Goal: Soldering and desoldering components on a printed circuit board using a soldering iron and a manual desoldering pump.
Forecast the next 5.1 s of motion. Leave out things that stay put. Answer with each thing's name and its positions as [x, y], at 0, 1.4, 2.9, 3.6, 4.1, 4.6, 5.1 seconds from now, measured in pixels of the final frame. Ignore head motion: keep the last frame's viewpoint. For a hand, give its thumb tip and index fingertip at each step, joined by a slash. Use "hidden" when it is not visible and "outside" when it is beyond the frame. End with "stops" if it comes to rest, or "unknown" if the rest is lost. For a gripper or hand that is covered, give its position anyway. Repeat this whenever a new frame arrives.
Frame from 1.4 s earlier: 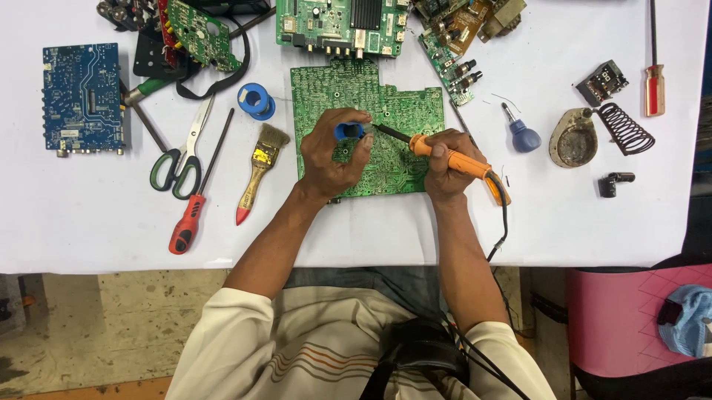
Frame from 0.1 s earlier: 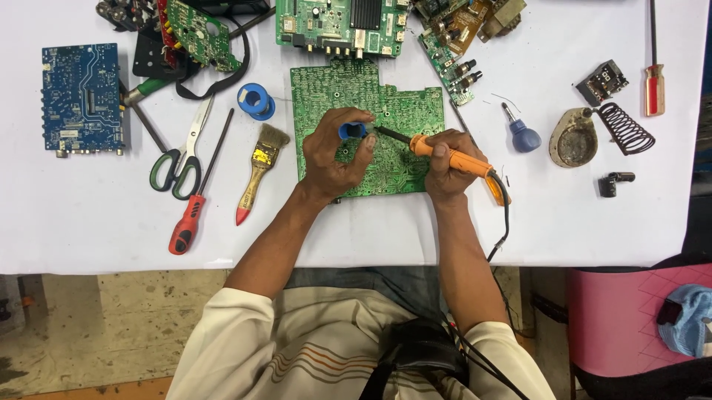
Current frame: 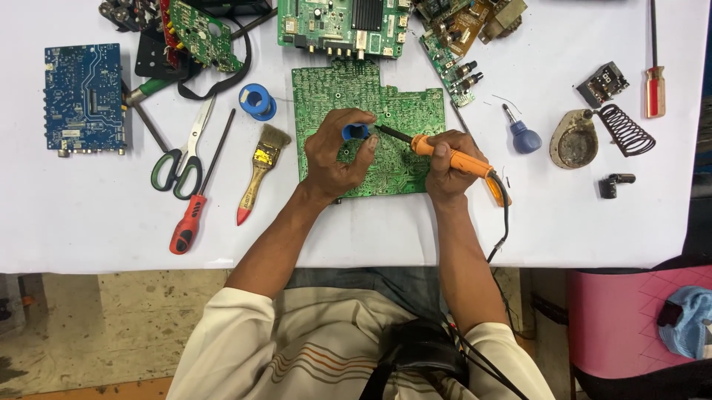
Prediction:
orange soldering iron: [436, 150] [436, 150] [435, 149] [436, 149] [435, 148] [435, 149] [449, 137]
right hand: [442, 143]/[432, 146] [441, 143]/[430, 144] [440, 142]/[430, 144] [440, 140]/[430, 143] [439, 140]/[429, 143] [439, 140]/[430, 144] [447, 154]/[449, 122]

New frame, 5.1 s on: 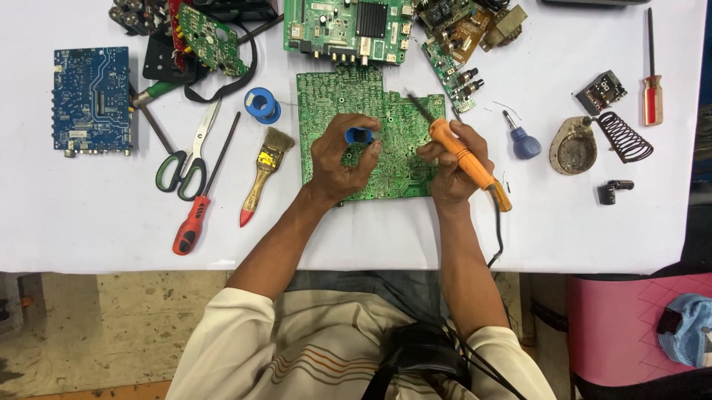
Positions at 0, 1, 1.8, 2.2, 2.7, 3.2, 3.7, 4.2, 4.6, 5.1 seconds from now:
orange soldering iron: [451, 141] [431, 117] [326, 191] [305, 224] [487, 181] [339, 192] [506, 133] [453, 132] [443, 149] [441, 150]
blue desoldering pump: [359, 136] [376, 141] [401, 122] [401, 109] [364, 104] [438, 97] [334, 99] [341, 117] [346, 123] [348, 131]
left hand: [377, 141]/[375, 123] [379, 151]/[383, 127] [401, 134]/[402, 111] [400, 123]/[399, 101] [376, 111]/[371, 83] [427, 106]/[428, 81] [356, 110]/[348, 85] [356, 125]/[351, 101] [360, 131]/[355, 105] [364, 137]/[363, 111]
right hand: [448, 158]/[451, 126] [441, 143]/[431, 115] [322, 204]/[315, 207] [299, 237]/[297, 238] [476, 217]/[485, 191] [330, 190]/[322, 192] [534, 155]/[519, 129] [474, 131]/[450, 120] [456, 144]/[437, 137] [454, 143]/[437, 139]

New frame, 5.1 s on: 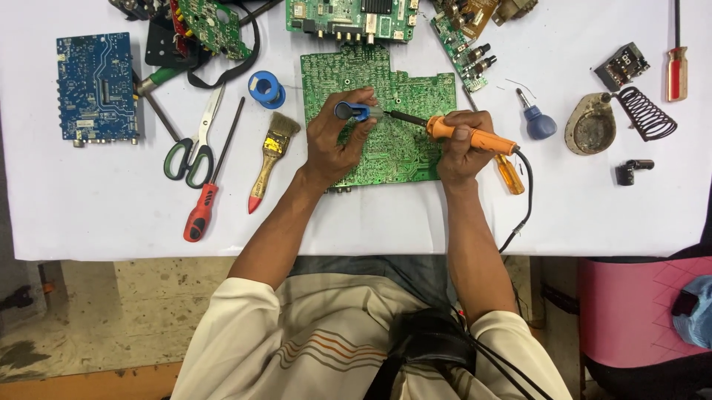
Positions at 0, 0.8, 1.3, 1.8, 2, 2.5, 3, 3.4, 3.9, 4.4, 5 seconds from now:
orange soldering iron: [453, 131] [446, 133] [447, 133] [445, 133] [444, 134] [444, 134] [440, 135] [439, 136] [447, 127] [441, 134] [421, 141]
blue desoldering pump: [356, 112] [358, 115] [356, 114] [358, 115] [359, 115] [360, 119] [359, 120] [361, 119] [356, 122] [387, 121] [396, 129]
left hand: [373, 118]/[371, 91] [370, 119]/[370, 92] [370, 119]/[368, 92] [370, 120]/[370, 93] [371, 120]/[371, 93] [373, 122]/[372, 96] [376, 123]/[372, 98] [375, 122]/[374, 96] [373, 124]/[372, 101] [394, 137]/[391, 115] [397, 146]/[399, 125]
right hand: [467, 123]/[448, 120] [455, 126]/[440, 121] [455, 130]/[438, 123] [454, 130]/[437, 124] [452, 131]/[436, 125] [448, 130]/[436, 125] [445, 132]/[434, 129] [443, 133]/[434, 130] [448, 153]/[448, 115] [413, 181]/[438, 147] [386, 189]/[407, 151]

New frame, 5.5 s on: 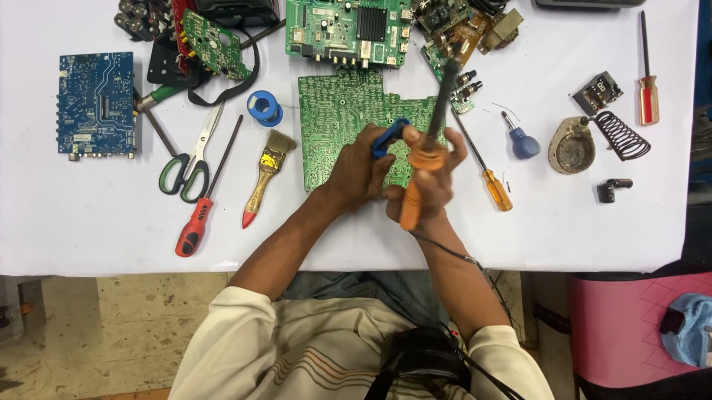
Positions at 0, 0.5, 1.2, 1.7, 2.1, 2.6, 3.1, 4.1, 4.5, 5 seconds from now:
orange soldering iron: [426, 160] [407, 161] [456, 125] [439, 129] [441, 136] [435, 140] stops
blue desoldering pump: [387, 138] [384, 147] [351, 127] [345, 113] [355, 118] [345, 120] [350, 128] [354, 130] [354, 132] [360, 123]
left hand: [389, 156]/[387, 137] [408, 186]/[386, 142] [358, 138]/[358, 111] [369, 127]/[359, 102] [376, 135]/[371, 106] [369, 134]/[360, 114] [373, 131]/[360, 113] [375, 130]/[361, 116] [375, 132]/[362, 117] [380, 128]/[377, 103]
right hand: [384, 200]/[411, 166] [379, 184]/[389, 166] [470, 142]/[461, 105] [454, 141]/[436, 111] [451, 141]/[438, 125] [442, 142]/[430, 130] [438, 145]/[424, 136] [443, 141]/[430, 135] [442, 143]/[428, 137] [437, 139]/[425, 132]

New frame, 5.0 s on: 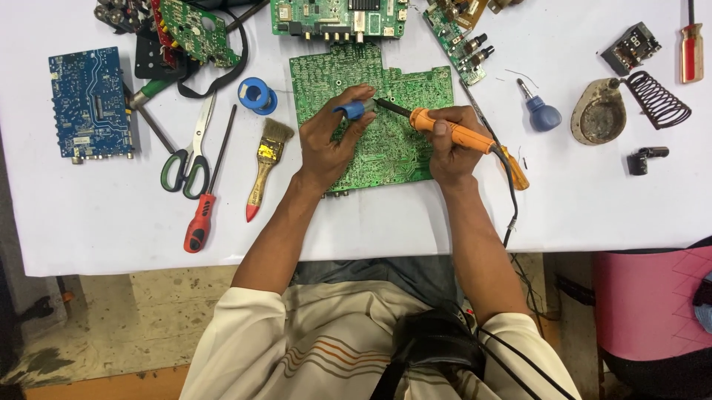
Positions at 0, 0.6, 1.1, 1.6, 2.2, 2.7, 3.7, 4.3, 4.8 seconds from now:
blue desoldering pump: [352, 110] [322, 89] [341, 110] [337, 110] [344, 112] [345, 112] [348, 117] [343, 114] [340, 112]
left hand: [374, 114]/[369, 87] [357, 105]/[345, 84] [367, 110]/[352, 96] [368, 109]/[352, 96] [371, 112]/[356, 98] [371, 113]/[356, 99] [374, 115]/[361, 101] [369, 111]/[354, 99] [369, 110]/[355, 98]

